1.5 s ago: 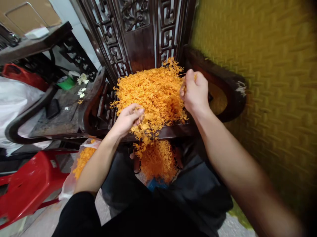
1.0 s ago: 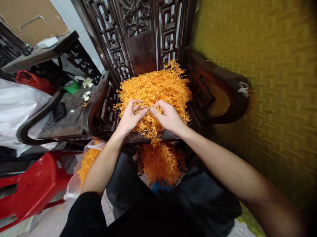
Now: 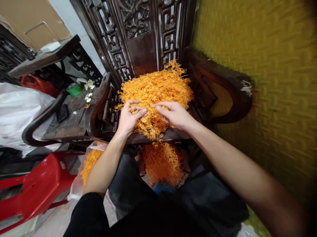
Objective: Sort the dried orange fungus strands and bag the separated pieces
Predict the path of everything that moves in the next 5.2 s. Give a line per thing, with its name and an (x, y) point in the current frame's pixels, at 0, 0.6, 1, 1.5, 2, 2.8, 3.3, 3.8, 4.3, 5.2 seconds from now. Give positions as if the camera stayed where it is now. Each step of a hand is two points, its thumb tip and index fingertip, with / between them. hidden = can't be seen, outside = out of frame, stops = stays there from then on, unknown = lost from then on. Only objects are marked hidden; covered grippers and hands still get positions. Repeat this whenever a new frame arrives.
small bunch of orange pieces: (136, 109) (130, 107) (134, 112) (131, 109) (124, 106) (130, 107) (126, 115) (120, 111) (132, 112) (129, 112)
left hand: (148, 110)/(138, 103) (142, 105)/(133, 103) (148, 113)/(136, 112) (144, 105)/(136, 108) (133, 97)/(125, 103) (145, 107)/(132, 90) (143, 116)/(139, 113) (134, 106)/(127, 107) (148, 112)/(140, 111) (145, 113)/(140, 111)
right hand: (153, 106)/(153, 110) (165, 94)/(164, 97) (156, 98)/(158, 103) (145, 118)/(144, 114) (150, 122)/(154, 123) (144, 120)/(151, 124) (148, 111)/(147, 110) (156, 102)/(154, 104) (149, 121)/(145, 104) (163, 98)/(164, 100)

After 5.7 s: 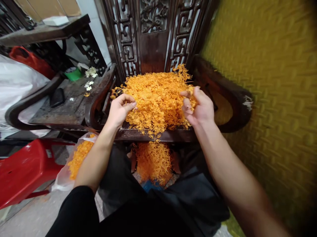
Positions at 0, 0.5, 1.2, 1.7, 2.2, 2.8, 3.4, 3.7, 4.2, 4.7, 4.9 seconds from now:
small bunch of orange pieces: (125, 103) (128, 106) (139, 115) (145, 120) (137, 114) (145, 120) (144, 118) (137, 115) (143, 114) (138, 119) (137, 119)
left hand: (136, 105)/(132, 102) (142, 107)/(135, 105) (152, 116)/(152, 118) (162, 123)/(154, 129) (150, 114)/(151, 114) (150, 124)/(157, 126) (152, 122)/(152, 126) (143, 117)/(145, 119) (156, 114)/(154, 116) (147, 118)/(142, 123) (147, 117)/(144, 120)
right hand: (200, 84)/(195, 94) (190, 85)/(175, 101) (158, 114)/(157, 116) (160, 112)/(158, 113) (184, 102)/(189, 98) (162, 119)/(161, 117) (170, 106)/(171, 109) (190, 95)/(196, 97) (159, 112)/(161, 116) (200, 87)/(193, 92) (183, 100)/(178, 100)

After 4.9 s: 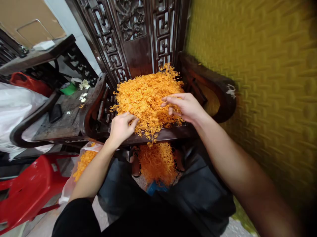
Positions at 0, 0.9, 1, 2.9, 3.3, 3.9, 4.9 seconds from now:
small bunch of orange pieces: (129, 122) (132, 120) (132, 118) (137, 111) (137, 115) (129, 110) (127, 110)
left hand: (137, 119)/(136, 123) (142, 118)/(135, 124) (143, 116)/(135, 121) (147, 114)/(143, 104) (148, 120)/(143, 106) (139, 115)/(129, 97) (132, 119)/(130, 92)
right hand: (167, 99)/(164, 100) (150, 101)/(150, 101) (150, 99)/(150, 98) (146, 108)/(147, 109) (172, 86)/(172, 90) (149, 108)/(149, 108) (143, 119)/(143, 119)

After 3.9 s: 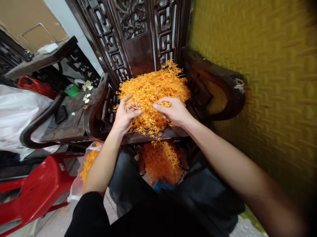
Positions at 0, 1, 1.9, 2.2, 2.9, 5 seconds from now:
small bunch of orange pieces: (133, 109) (130, 109) (135, 115) (128, 115) (131, 111) (76, 147)
left hand: (143, 113)/(132, 96) (136, 117)/(133, 90) (147, 121)/(137, 101) (140, 114)/(131, 105) (143, 111)/(136, 105) (77, 140)/(80, 139)
right hand: (153, 106)/(152, 106) (147, 117)/(146, 118) (149, 108)/(150, 108) (167, 88)/(170, 93) (145, 114)/(147, 114) (160, 147)/(155, 143)

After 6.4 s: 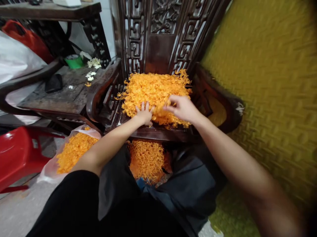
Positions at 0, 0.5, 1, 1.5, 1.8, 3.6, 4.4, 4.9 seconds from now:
long branching orange sprig: hidden hidden hidden (150, 83) (156, 79) (195, 41) (187, 80) (180, 109)
left hand: (152, 124)/(154, 106) (142, 106)/(147, 104) (149, 108)/(150, 107) (154, 108)/(149, 95) (156, 108)/(151, 93) (159, 89)/(162, 88) (144, 87)/(141, 88) (142, 81)/(139, 83)
right hand: (162, 106)/(168, 107) (168, 114)/(164, 113) (173, 106)/(168, 105) (149, 83)/(149, 81) (156, 73)/(155, 75) (222, 5)/(212, 9) unknown

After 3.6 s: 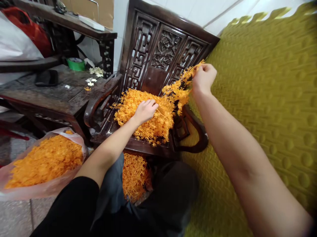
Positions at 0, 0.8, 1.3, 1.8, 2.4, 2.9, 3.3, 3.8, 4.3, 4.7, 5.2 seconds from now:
long branching orange sprig: (182, 83) (176, 107) (171, 127) (177, 126) (150, 124) (153, 125) (157, 126) (155, 124) (156, 126) (156, 126) (152, 132)
left hand: (154, 108)/(156, 108) (140, 104)/(137, 104) (141, 99)/(138, 99) (168, 133)/(166, 133) (155, 116)/(151, 119) (152, 115)/(157, 117) (164, 131)/(161, 124) (155, 125)/(157, 120) unknown

